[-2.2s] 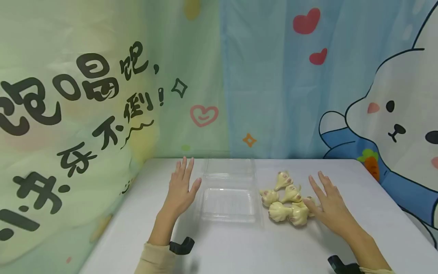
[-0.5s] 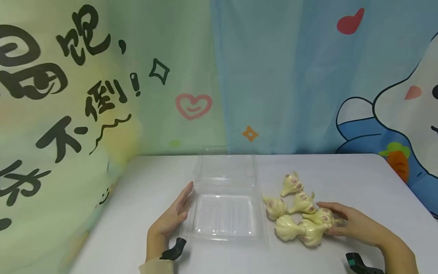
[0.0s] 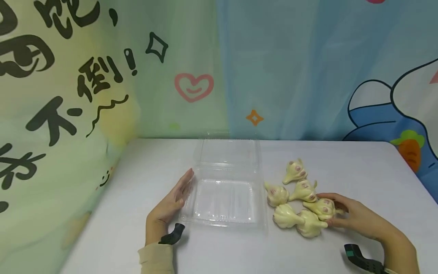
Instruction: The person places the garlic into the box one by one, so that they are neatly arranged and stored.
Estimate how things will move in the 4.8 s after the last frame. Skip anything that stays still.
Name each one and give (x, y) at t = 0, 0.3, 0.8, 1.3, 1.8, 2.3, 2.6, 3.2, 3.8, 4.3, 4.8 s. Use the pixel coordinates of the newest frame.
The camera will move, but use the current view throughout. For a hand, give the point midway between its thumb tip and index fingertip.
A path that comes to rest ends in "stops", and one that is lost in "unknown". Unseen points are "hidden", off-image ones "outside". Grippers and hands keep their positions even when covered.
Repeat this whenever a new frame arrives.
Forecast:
right hand: (321, 204) (321, 206) (323, 204) (322, 204) (320, 206) (320, 207) (321, 207) (322, 206) (326, 203) (326, 204) (329, 197)

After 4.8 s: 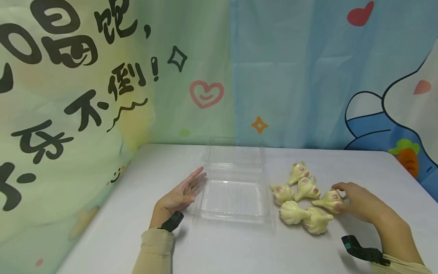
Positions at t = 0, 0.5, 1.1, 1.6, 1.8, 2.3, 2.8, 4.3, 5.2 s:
garlic bulb: (332, 201) (328, 192) (329, 189) (334, 191) (335, 191) (336, 198) (335, 199) (297, 172) (225, 169)
right hand: (334, 196) (333, 187) (328, 187) (333, 188) (335, 186) (332, 195) (330, 197) (298, 165) (229, 163)

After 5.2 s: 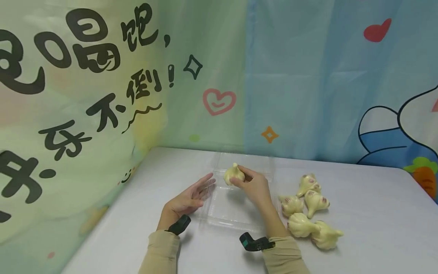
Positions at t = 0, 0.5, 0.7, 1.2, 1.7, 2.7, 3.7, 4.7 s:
garlic bulb: (234, 176) (224, 182) (220, 188) (221, 187) (221, 188) (223, 190) stops
right hand: (239, 170) (228, 179) (225, 183) (227, 183) (226, 184) (229, 187) (261, 175) (320, 199)

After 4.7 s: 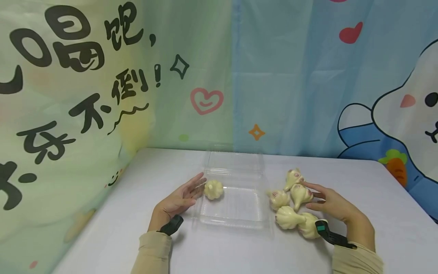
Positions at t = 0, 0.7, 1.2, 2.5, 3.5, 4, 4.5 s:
garlic bulb: (301, 195) (305, 190) (290, 179) (252, 188) stops
right hand: (305, 191) (307, 188) (290, 175) (255, 183) stops

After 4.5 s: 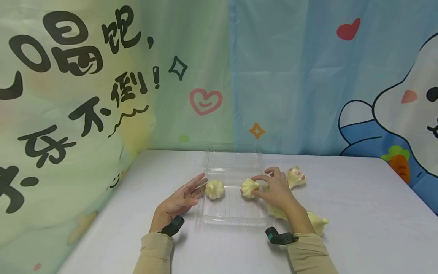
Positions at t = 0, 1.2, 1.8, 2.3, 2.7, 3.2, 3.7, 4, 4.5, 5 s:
garlic bulb: (296, 177) (296, 177) (296, 177) (296, 177) (296, 177) (297, 180) (302, 185) (303, 184) (292, 165) (240, 173)
right hand: (256, 184) (257, 186) (257, 187) (263, 184) (295, 168) (298, 179) (305, 183) (304, 180) (291, 164) (244, 172)

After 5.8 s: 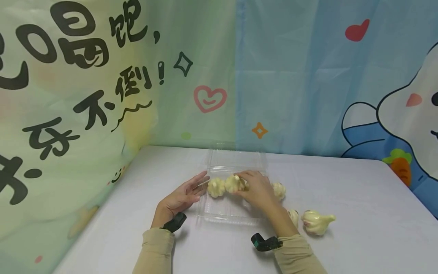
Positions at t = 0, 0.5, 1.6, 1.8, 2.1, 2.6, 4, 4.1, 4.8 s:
garlic bulb: (278, 191) (278, 191) (278, 191) (278, 191) (278, 191) (278, 191) (284, 194) (286, 193) (295, 189)
right hand: (238, 182) (238, 183) (239, 186) (239, 185) (248, 176) (288, 179) (284, 186) (287, 189) (293, 188)

